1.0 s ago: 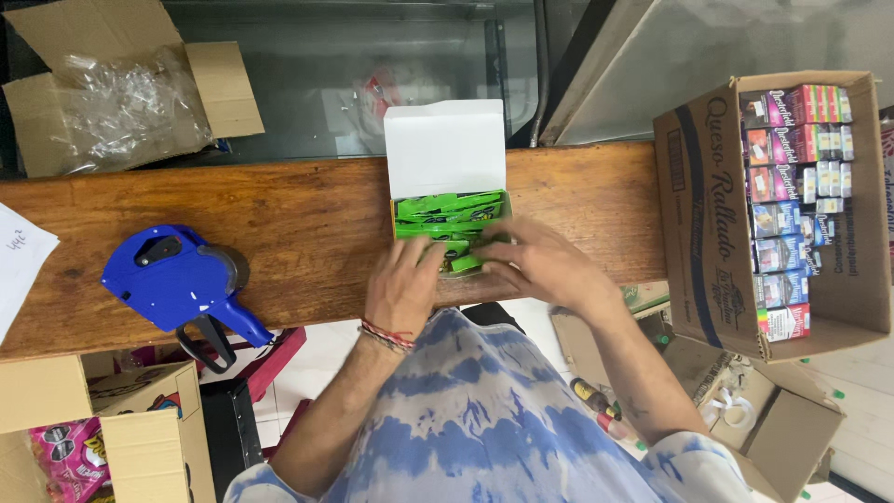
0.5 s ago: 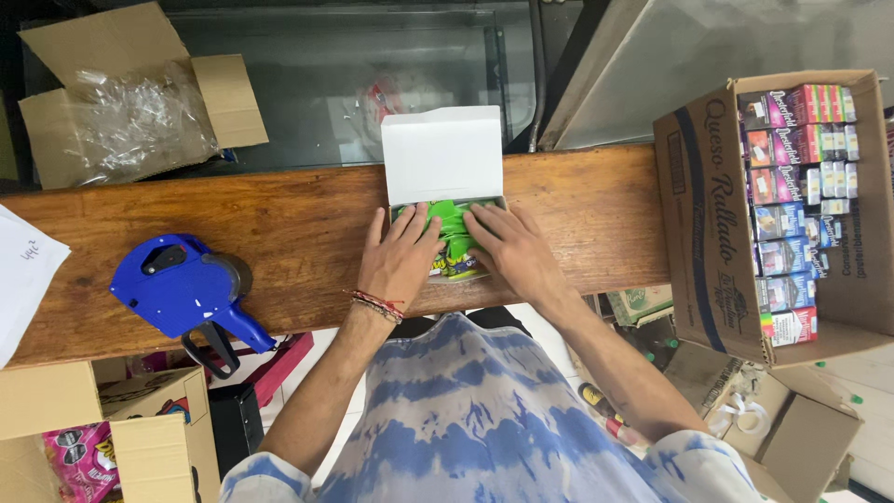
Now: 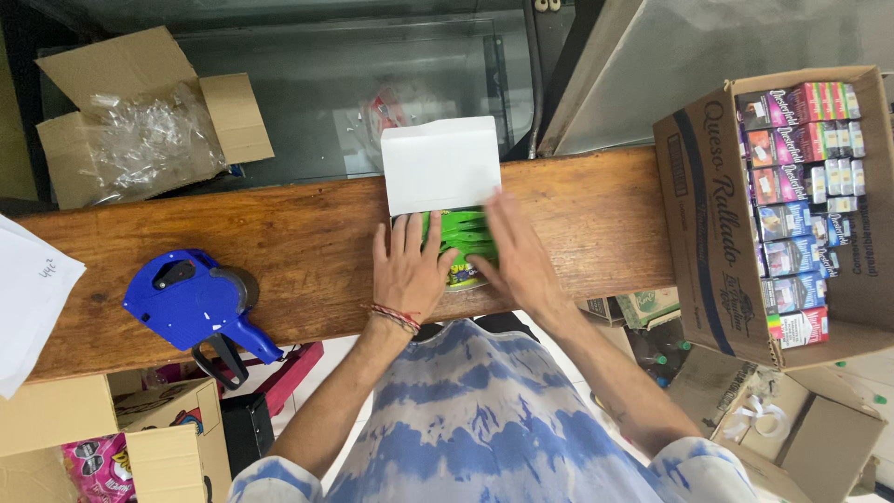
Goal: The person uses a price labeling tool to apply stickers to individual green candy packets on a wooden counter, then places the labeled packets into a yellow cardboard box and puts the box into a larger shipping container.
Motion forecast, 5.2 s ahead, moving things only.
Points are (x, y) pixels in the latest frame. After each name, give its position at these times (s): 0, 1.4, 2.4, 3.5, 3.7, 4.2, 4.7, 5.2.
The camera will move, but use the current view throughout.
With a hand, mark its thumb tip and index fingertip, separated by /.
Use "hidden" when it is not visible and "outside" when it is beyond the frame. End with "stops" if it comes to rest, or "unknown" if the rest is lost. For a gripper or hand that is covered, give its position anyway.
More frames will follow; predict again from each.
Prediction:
yellow Yummy candy box: (447, 249) (450, 252) (453, 252) (446, 247) (449, 248) (444, 248) (439, 249) (398, 281)
left hand: (458, 249)/(438, 215) (446, 240)/(399, 192) (430, 300)/(432, 273) (433, 273)/(435, 260) (441, 224)/(409, 188) (411, 225)/(384, 214) (408, 250)/(382, 223) (352, 289)/(334, 257)
right hand: (466, 254)/(481, 203) (474, 245)/(510, 184) (492, 286)/(492, 256) (473, 286)/(476, 267) (489, 238)/(505, 201) (490, 217)/(497, 218) (478, 255)/(480, 236) (441, 288)/(440, 262)

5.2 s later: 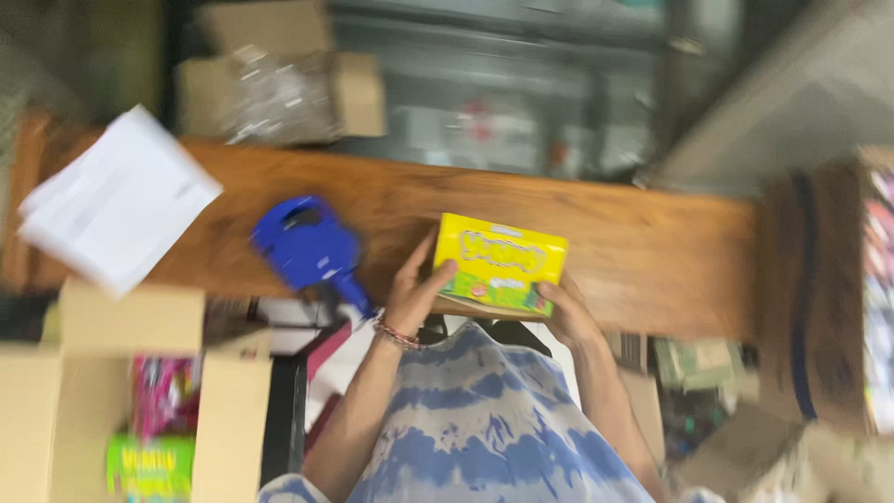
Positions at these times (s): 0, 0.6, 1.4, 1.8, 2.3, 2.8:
yellow Yummy candy box: (499, 265) (380, 420) outside outside outside outside
left hand: (464, 260)/(440, 230) (360, 465)/(321, 440) outside outside/(223, 501) outside outside
right hand: (533, 282)/(529, 260) (406, 365)/(372, 354) outside/(134, 476) outside outside (222, 502)/outside

